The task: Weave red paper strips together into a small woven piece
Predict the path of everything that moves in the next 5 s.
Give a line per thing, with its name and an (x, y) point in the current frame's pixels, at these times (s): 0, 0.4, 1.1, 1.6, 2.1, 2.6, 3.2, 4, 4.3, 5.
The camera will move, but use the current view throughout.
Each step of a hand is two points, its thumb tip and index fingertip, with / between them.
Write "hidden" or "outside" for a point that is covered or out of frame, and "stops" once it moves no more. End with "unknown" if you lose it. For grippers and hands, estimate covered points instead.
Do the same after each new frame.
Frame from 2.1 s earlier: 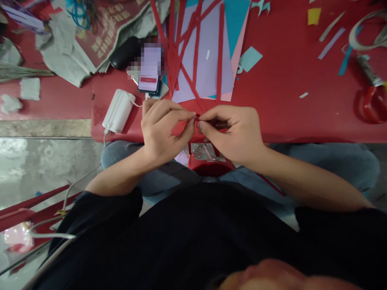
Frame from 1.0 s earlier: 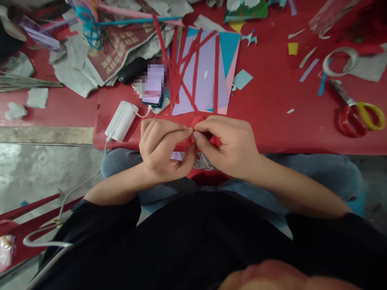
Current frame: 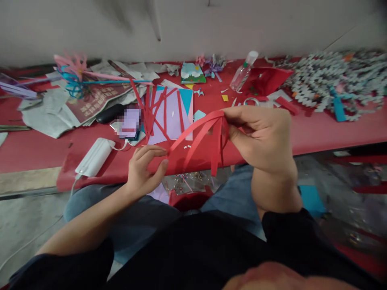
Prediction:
woven red paper strips: (218, 122) (230, 106) (224, 109) (206, 126) stops
white tape roll: (251, 103) (251, 103) (251, 103) (251, 103) (253, 94) (184, 163) (183, 150) (194, 145) (194, 144) (191, 148)
left hand: (165, 160)/(165, 156) (177, 162)/(171, 138) (176, 154)/(174, 145) (173, 157)/(174, 152) (175, 156)/(175, 157) (183, 165)/(182, 155) (178, 165)/(178, 146) (179, 170)/(174, 145) (182, 171)/(183, 154) (181, 166)/(182, 157)
right hand: (217, 125)/(207, 117) (221, 116)/(234, 103) (218, 93)/(224, 99) (239, 90)/(244, 91) (247, 95)/(253, 97) (177, 167)/(183, 166) (185, 158)/(188, 162) (187, 153)/(194, 157) (187, 154)/(194, 157) (184, 156)/(189, 158)

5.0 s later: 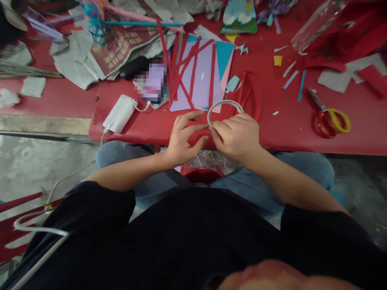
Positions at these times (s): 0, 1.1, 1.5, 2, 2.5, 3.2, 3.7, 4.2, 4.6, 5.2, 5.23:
white tape roll: (226, 116) (281, 97) (303, 89) stops
small piece of white tape: hidden (194, 113) (216, 127) (218, 128) (220, 128) (221, 128) (220, 129) (221, 131) stops
left hand: (205, 137)/(208, 127) (193, 120)/(194, 113) (205, 154)/(219, 128) (208, 154)/(219, 130) (209, 158)/(220, 125) (208, 159)/(219, 127) (209, 160)/(219, 127) (208, 161)/(220, 129) (208, 161)/(220, 129) (211, 166)/(219, 129) (210, 166)/(218, 129)
right hand: (211, 127)/(215, 130) (279, 68)/(287, 77) (215, 141)/(240, 159) (222, 133)/(227, 149) (216, 133)/(231, 146) (220, 134)/(231, 149) (217, 134)/(236, 148) (221, 137)/(234, 150) (218, 136)/(234, 147) (220, 136)/(249, 152) (220, 136)/(249, 152)

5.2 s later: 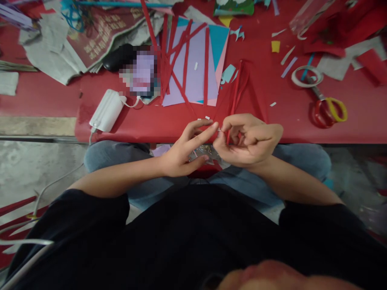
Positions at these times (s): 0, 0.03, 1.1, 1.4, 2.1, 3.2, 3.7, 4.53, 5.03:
small piece of white tape: (218, 127) (218, 128) (212, 118) (212, 121) (210, 119) (211, 119) (211, 121) (208, 132) (209, 128)
left hand: (207, 163)/(214, 125) (207, 164)/(214, 124) (184, 138)/(208, 116) (190, 145)/(209, 120) (193, 154)/(211, 119) (194, 158)/(210, 121) (197, 168)/(211, 121) (200, 157)/(209, 132) (200, 154)/(210, 128)
right hand: (216, 132)/(247, 148) (216, 132)/(247, 148) (211, 126)/(215, 125) (215, 124)/(220, 129) (216, 123)/(214, 128) (222, 122)/(221, 127) (215, 126)/(219, 134) (215, 127)/(218, 123) (214, 128)/(210, 130)

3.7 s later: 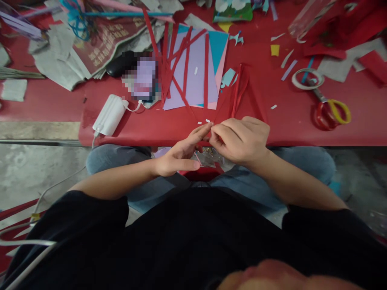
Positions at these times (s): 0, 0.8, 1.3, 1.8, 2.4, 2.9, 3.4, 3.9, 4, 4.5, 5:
woven red paper strips: (239, 87) (239, 87) (239, 87) (239, 87) (236, 86) (225, 88) (204, 128) (198, 132) (201, 137) (208, 152) (209, 154)
small piece of white tape: (211, 125) (208, 136) (209, 131) (210, 129) (253, 56) (251, 50) (234, 91) (208, 152) (215, 150) (216, 157) (214, 157)
left hand: (197, 172)/(210, 125) (200, 160)/(209, 136) (200, 158)/(209, 131) (195, 149)/(207, 128) (191, 135)/(196, 120) (190, 130)/(191, 118) (201, 150)/(198, 133) (199, 147)/(197, 142) (201, 152)/(201, 146) (202, 159)/(211, 154) (204, 163)/(212, 156)
right hand: (215, 129)/(219, 137) (215, 131)/(218, 126) (214, 131)/(210, 134) (216, 134)/(213, 134) (236, 83)/(250, 64) (228, 94)/(248, 57) unknown

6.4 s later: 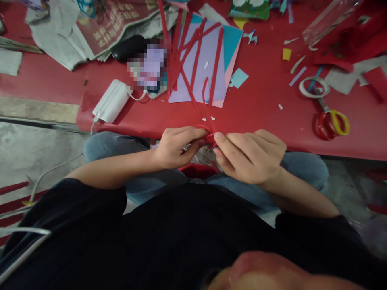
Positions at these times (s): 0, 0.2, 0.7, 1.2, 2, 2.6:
woven red paper strips: (210, 139) (207, 134) (209, 136) (211, 138) (206, 134) (194, 152)
small piece of white tape: hidden hidden hidden hidden (204, 131) (191, 147)
left hand: (202, 141)/(208, 136) (200, 140)/(207, 132) (201, 142)/(211, 132) (203, 143)/(208, 133) (200, 149)/(192, 143) (186, 165)/(186, 156)
right hand: (215, 151)/(212, 137) (211, 149)/(211, 131) (212, 150)/(207, 134) (219, 146)/(210, 136) (232, 113)/(227, 118) (217, 75)/(215, 75)

